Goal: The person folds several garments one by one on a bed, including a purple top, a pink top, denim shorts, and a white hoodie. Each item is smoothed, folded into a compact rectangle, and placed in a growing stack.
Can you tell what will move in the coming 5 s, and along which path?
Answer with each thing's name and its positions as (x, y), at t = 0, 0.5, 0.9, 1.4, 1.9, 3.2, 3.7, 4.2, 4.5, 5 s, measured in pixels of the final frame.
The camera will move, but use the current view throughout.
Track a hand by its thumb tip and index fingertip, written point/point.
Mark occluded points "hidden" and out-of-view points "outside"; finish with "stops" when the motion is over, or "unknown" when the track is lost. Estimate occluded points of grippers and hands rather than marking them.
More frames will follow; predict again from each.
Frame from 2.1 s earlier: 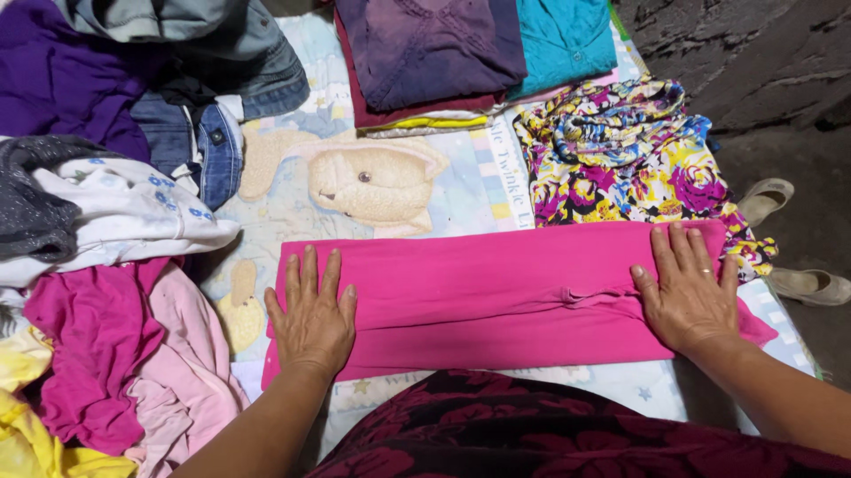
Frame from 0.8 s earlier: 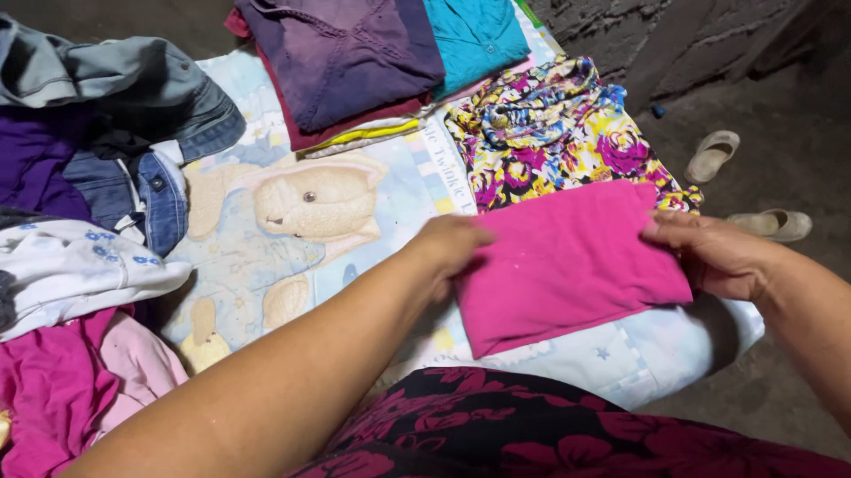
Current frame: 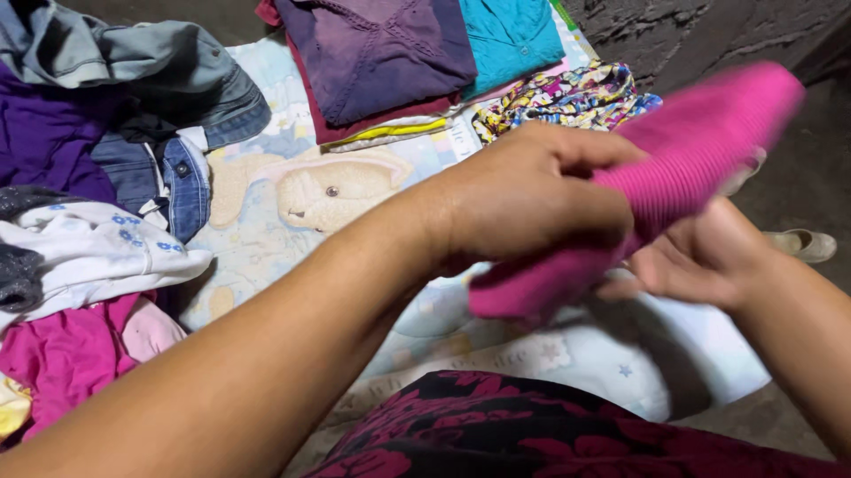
bright pink top: (645, 186) (438, 195) (437, 195) (437, 205) (429, 198) (432, 194) (331, 173) (221, 82) (242, 104) (246, 100)
faded blue denim shorts: (146, 69) (146, 69) (146, 69) (146, 69) (146, 69) (101, 116) (78, 137) (78, 137) (78, 137) (77, 122)
left hand: (623, 224)/(655, 205) (455, 328)/(470, 291) (427, 251)/(390, 228) (425, 294)/(396, 241) (413, 258)/(411, 252) (89, 207)/(71, 171) (89, 215)/(80, 179) (57, 230)/(47, 181) (76, 221)/(50, 183) (6, 97)/(35, 106)
right hand: (657, 156)/(586, 182) (490, 195)/(476, 211) (490, 204)/(478, 195) (506, 223)/(516, 182) (460, 241)/(483, 186) (474, 219)/(468, 222) (381, 115)/(366, 129) (266, 69)/(267, 72) (309, 114)/(312, 73) (395, 272)/(394, 242)

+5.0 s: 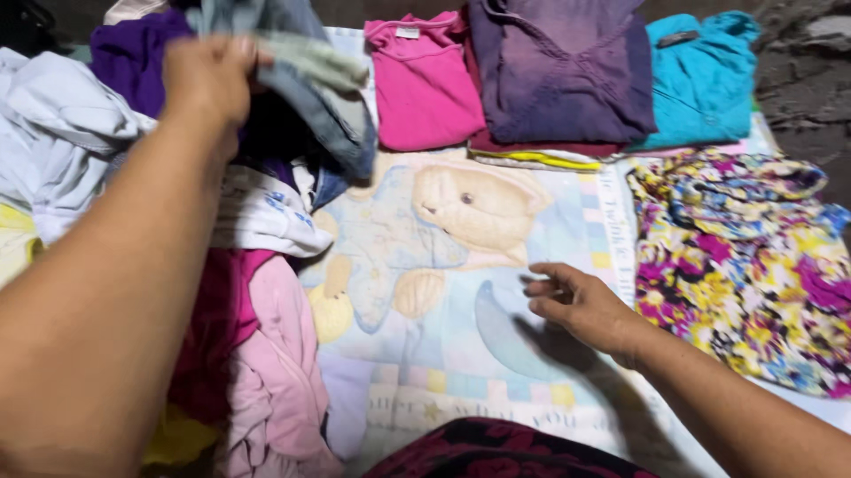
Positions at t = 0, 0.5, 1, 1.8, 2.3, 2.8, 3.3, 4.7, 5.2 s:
faded blue denim shorts: (295, 73) (621, 142) (491, 264) (486, 254) (572, 238) (532, 298) (539, 312) (505, 321) (524, 323)
left hand: (253, 37)/(269, 50) (671, 53)/(645, 22) (521, 233)/(519, 223) (485, 241)/(501, 249) (508, 137)/(568, 152) (405, 237)/(384, 248) (511, 251)/(525, 204) (400, 210)/(418, 227) (510, 266)/(496, 235)
right hand: (534, 303)/(532, 268) (516, 246)/(522, 195) (691, 219)/(633, 240) (535, 289)/(562, 246) (678, 221)/(635, 227) (654, 264)/(681, 245) (635, 270)/(644, 237) (665, 265)/(603, 264) (676, 250)/(603, 252)

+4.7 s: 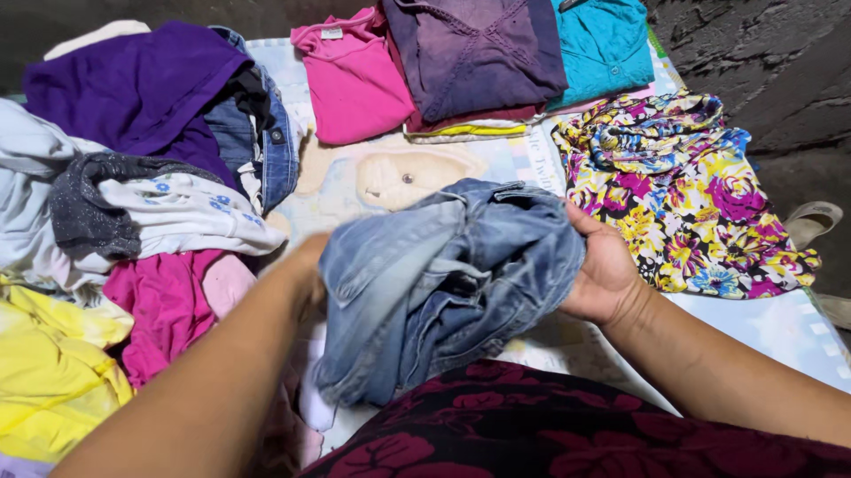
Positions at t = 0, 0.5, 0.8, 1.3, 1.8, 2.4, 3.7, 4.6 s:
faded blue denim shorts: (445, 283) (455, 278) (488, 256) (431, 252) (452, 242) (486, 243) (477, 251) (443, 211)
left hand: (338, 200)/(359, 215) (428, 224)/(419, 203) (442, 240)/(452, 248) (430, 184)/(443, 206) (354, 230)/(344, 257) (438, 210)/(405, 207) (450, 185)/(489, 205) (277, 71)/(330, 84)
right hand: (558, 200)/(507, 208) (565, 185)/(508, 199) (594, 137)/(535, 157) (534, 219)/(506, 257) (568, 233)/(525, 222) (577, 208)/(518, 200) (535, 224)/(480, 202) (593, 157)/(534, 154)

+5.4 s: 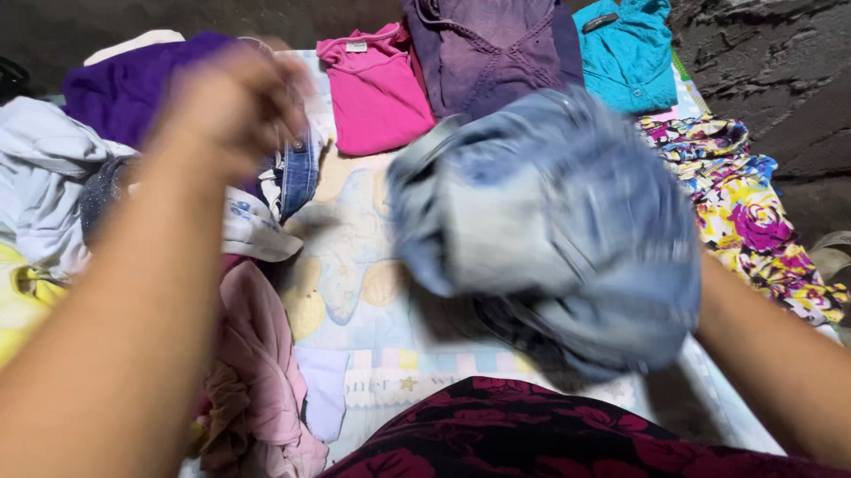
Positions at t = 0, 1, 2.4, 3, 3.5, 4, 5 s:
faded blue denim shorts: (552, 232) (583, 164) (552, 138) (556, 179) (519, 170) (486, 178) (520, 239)
left hand: (273, 70)/(284, 83) (432, 188)/(414, 164) (345, 36)/(388, 37) (406, 153)/(437, 174) (388, 87)/(411, 96) (357, 92)/(429, 119) (422, 152)/(426, 174)
right hand: (640, 173)/(595, 172) (717, 142)/(630, 130) (729, 105)/(644, 103) (690, 175)/(626, 171) (654, 203)/(599, 199) (654, 120)/(558, 136) (593, 231)/(577, 243)

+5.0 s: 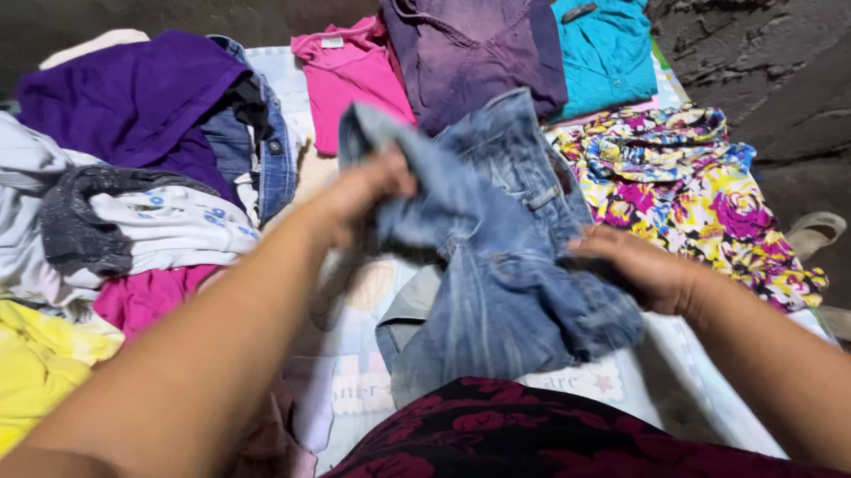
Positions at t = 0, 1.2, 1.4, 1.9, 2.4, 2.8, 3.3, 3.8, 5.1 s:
faded blue denim shorts: (499, 246) (469, 241) (472, 231) (477, 224) (470, 247) (466, 245) (468, 246) (452, 253) (431, 260)
left hand: (398, 159)/(403, 182) (407, 354)/(390, 366) (412, 334)/(416, 331) (361, 274)/(372, 266) (424, 356)/(440, 351) (407, 315)/(420, 290) (342, 262)/(348, 264) (382, 309)/(389, 327) (297, 187)/(288, 168)
right hand: (569, 236)/(555, 248) (577, 274)/(576, 292) (595, 227)/(580, 240) (592, 260)/(576, 262) (591, 299)/(599, 310) (580, 302)/(593, 316) (590, 303)/(600, 317) (566, 307)/(551, 310) (505, 197)/(523, 181)

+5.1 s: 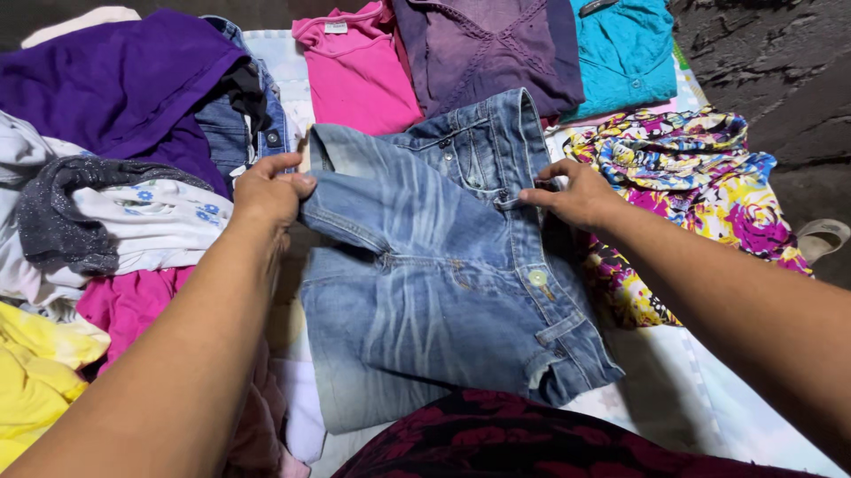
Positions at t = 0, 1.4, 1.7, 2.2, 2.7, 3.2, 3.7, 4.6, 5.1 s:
faded blue denim shorts: (445, 263) (438, 246) (456, 256) (496, 226) (410, 46) (449, 210) (477, 249) (482, 249) (469, 205)
left hand: (311, 182)/(302, 161) (330, 216)/(339, 210) (371, 246)/(387, 235) (365, 150)/(402, 174) (314, 121)/(321, 123) (347, 271)/(308, 225) (338, 297)/(327, 271) (366, 202)/(334, 217) (301, 78)/(293, 74)
right hand: (525, 202)/(544, 185) (526, 216)/(549, 196) (542, 193)/(521, 208) (577, 112)/(550, 127) (574, 73)/outside (561, 275)/(546, 237) (621, 315)/(623, 323) (574, 210)/(580, 214) (591, 85)/(600, 70)

